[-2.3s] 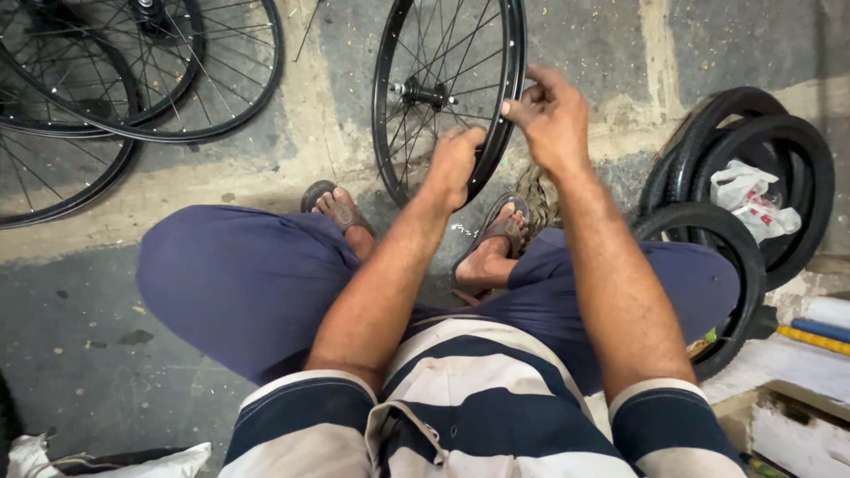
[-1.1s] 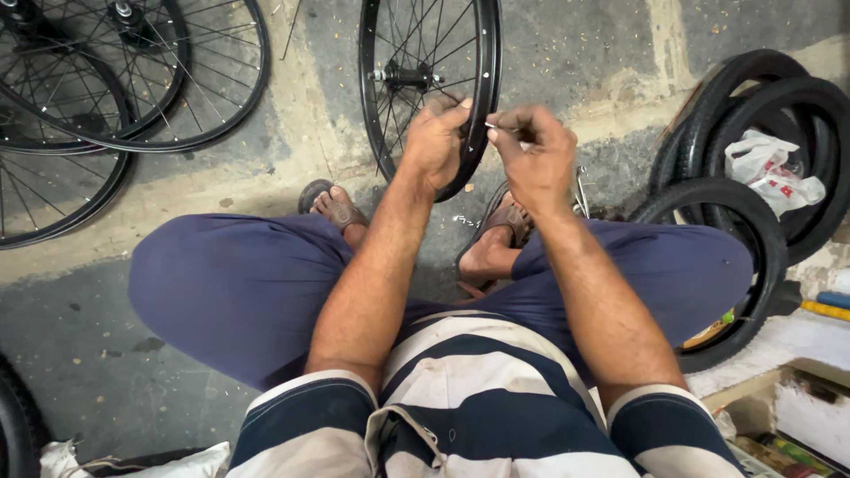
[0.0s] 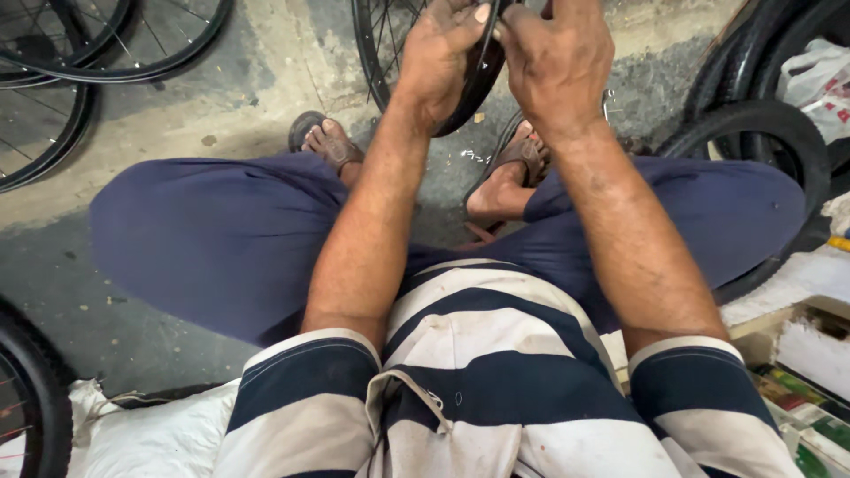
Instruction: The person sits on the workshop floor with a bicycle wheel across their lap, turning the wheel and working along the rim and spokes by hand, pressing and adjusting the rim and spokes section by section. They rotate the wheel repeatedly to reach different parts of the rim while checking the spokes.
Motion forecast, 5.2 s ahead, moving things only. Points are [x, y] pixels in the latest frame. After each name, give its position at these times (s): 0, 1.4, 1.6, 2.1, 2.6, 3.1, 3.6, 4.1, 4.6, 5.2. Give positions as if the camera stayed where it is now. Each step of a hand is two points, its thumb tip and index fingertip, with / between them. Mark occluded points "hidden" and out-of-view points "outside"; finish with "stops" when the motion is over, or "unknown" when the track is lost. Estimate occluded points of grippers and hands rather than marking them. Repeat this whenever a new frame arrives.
black spoked bicycle wheel: [425, 20] outside outside outside outside outside outside outside outside outside
left hand: [486, 7]/outside outside outside outside outside outside outside/[353, 15] outside/[354, 2] [375, 26]/[361, 33] [410, 26]/[400, 26]
right hand: [504, 31]/[511, 10] [461, 95]/[465, 95] [500, 62]/[493, 75] [472, 122]/[474, 121] [491, 44]/[486, 49] outside outside outside outside outside

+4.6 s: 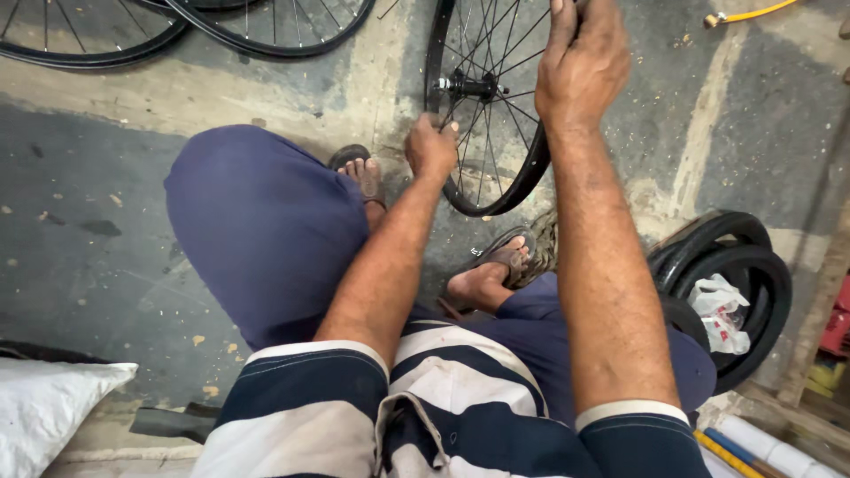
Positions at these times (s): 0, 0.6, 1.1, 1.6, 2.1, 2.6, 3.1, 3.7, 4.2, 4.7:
black spoked bicycle wheel: [491, 84] [499, 86] [505, 86] [520, 89] [524, 98] [527, 103] [534, 101] [532, 87] [516, 91] [518, 88]
left hand: [458, 122]/[443, 120] [489, 137]/[479, 133] [513, 149]/[484, 133] [537, 166]/[534, 161] [550, 147]/[548, 146] [551, 150]/[548, 149] [554, 151]/[550, 149] [546, 144]/[542, 142] [544, 138]/[537, 131] [541, 134]/[536, 124]
right hand: outside/[578, 5] outside/[589, 2] [603, 2]/[614, 8] [648, 29]/[649, 39] [576, 184]/[575, 180] [567, 176]/[577, 166] [571, 167]/[584, 161] [570, 171]/[590, 156] [542, 213]/[542, 201] [554, 195]/[550, 184]

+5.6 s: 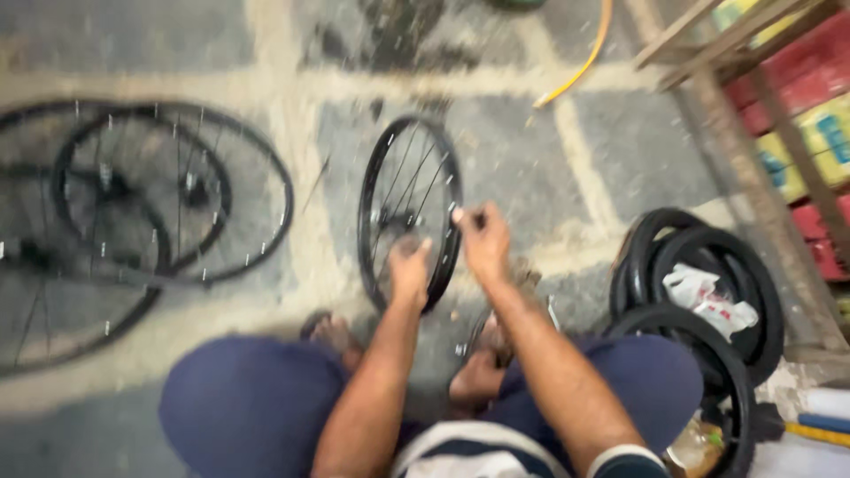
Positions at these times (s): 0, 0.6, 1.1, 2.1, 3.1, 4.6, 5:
black spoked bicycle wheel: [409, 212] [415, 219] [412, 231] [413, 233] [411, 229] [417, 239] [418, 239]
left hand: [429, 237]/[415, 233] [442, 248]/[443, 248] [445, 249]/[449, 244] [450, 250]/[451, 248] [446, 244]/[449, 232] [460, 252]/[456, 233] [465, 258]/[463, 239]
right hand: [458, 214]/[468, 221] [465, 211]/[469, 209] [485, 278]/[481, 276] [463, 260]/[466, 254] [445, 225]/[468, 210] [452, 234]/[476, 207] [460, 236]/[480, 211]

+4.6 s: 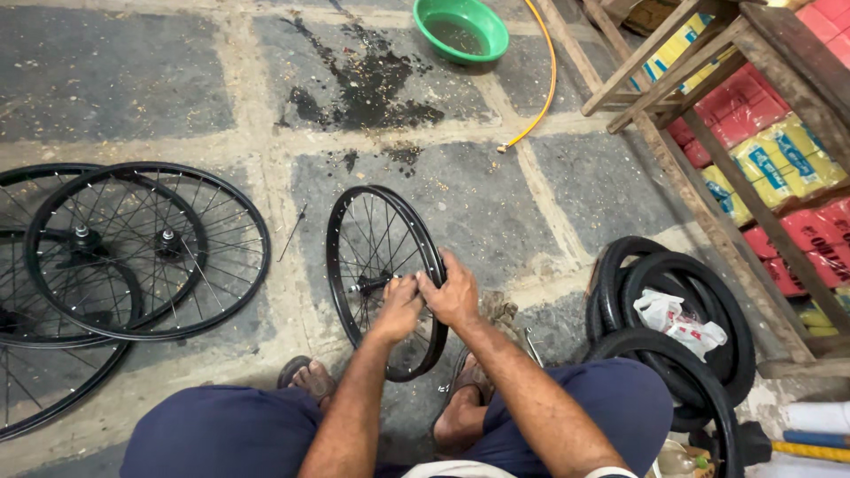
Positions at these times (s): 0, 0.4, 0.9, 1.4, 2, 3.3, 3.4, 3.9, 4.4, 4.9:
black spoked bicycle wheel: [386, 281] [388, 281] [389, 283] [386, 280] [377, 275] [379, 273] [381, 270] [395, 278] [400, 284] [406, 281]
left hand: [430, 291]/[425, 273] [434, 297]/[432, 279] [435, 298]/[433, 281] [435, 292]/[430, 280] [359, 306]/[350, 306] [410, 299]/[407, 298] [415, 301]/[409, 298] [444, 315]/[437, 307] [421, 316]/[417, 306] [370, 325]/[368, 320]
right hand: [420, 274]/[441, 247] [427, 276]/[445, 251] [427, 277]/[446, 252] [425, 270]/[444, 249] [402, 254]/[419, 233] [407, 247]/[423, 228] [415, 248]/[431, 229] [447, 265]/[461, 253] [462, 278]/[475, 270] [460, 275]/[473, 267]

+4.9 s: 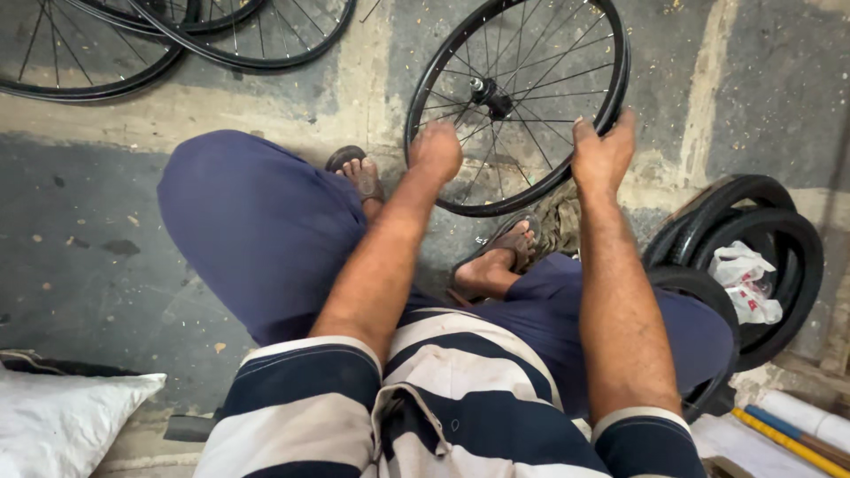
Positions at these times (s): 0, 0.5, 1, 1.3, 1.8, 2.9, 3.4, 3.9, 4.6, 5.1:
black spoked bicycle wheel: [514, 101] [510, 94] [509, 90] [510, 90] [510, 82] [493, 78] [497, 74] [501, 68] [491, 86] [486, 84]
left hand: [449, 135]/[448, 128] [504, 115]/[504, 104] [514, 117]/[514, 122] [497, 143]/[468, 103] [527, 148]/[521, 144] [525, 110]/[522, 117] [527, 111]/[523, 117] [520, 103]/[516, 93] [529, 123]/[533, 117] [531, 122]/[539, 123]
right hand: [584, 121]/[604, 118] [580, 118]/[605, 107] [582, 106]/[607, 98] [581, 101]/[609, 95] [580, 70]/[606, 70] [550, 158]/[554, 145] [543, 127]/[561, 122] [540, 118]/[549, 106] [545, 137]/[559, 111] [544, 138]/[558, 114]

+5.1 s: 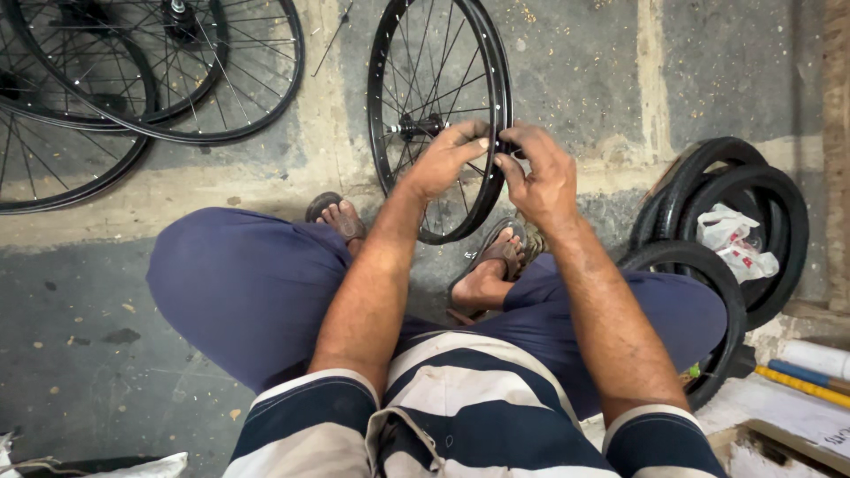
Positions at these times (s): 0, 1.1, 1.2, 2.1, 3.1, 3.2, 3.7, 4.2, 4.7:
black spoked bicycle wheel: [437, 117] [432, 122] [431, 121] [432, 115] [444, 149] [448, 148] [470, 107] [461, 78] [452, 87]
left hand: [487, 142]/[496, 140] [485, 138]/[489, 133] [483, 135]/[485, 133] [458, 123]/[442, 117] [483, 143]/[485, 145] [488, 142]/[492, 144] [509, 121]/[503, 115] [499, 115]/[497, 109] [492, 122]/[491, 116]
right hand: [500, 156]/[506, 133] [495, 158]/[516, 111] [496, 156]/[514, 113] [498, 141]/[506, 108] [508, 152]/[510, 151] [491, 194]/[490, 188] [463, 247]/[466, 251] [468, 217]/[468, 210] [521, 142]/[526, 133]

